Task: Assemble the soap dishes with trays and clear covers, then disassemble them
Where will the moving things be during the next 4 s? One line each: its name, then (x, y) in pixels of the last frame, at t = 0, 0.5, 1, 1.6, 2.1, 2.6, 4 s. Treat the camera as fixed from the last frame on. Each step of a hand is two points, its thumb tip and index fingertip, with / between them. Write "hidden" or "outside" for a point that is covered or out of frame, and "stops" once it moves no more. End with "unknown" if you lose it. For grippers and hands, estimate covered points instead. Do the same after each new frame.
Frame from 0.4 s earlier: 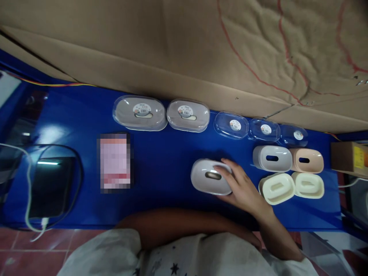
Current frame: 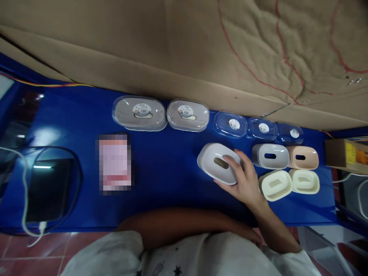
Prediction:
grey slotted soap dish: (221, 163) (216, 167) (216, 161) (212, 160) (213, 158) (212, 156) (210, 160)
clear cover with round sticker: (230, 125) (230, 125) (230, 125) (230, 125) (230, 125) (230, 125) (210, 158)
right hand: (218, 178)/(224, 157) (218, 181)/(218, 159) (215, 176)/(212, 160) (211, 173)/(208, 159) (211, 172)/(203, 162) (211, 173)/(203, 162) (213, 173)/(213, 156)

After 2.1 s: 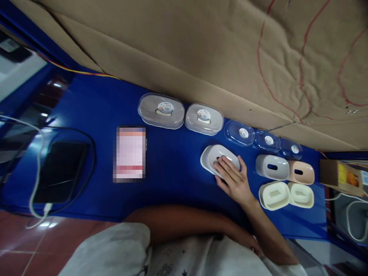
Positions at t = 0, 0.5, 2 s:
clear cover with round sticker: (239, 133) (239, 133) (220, 160)
right hand: (218, 175)/(214, 163) (217, 176)/(213, 163) (219, 175)/(224, 159)

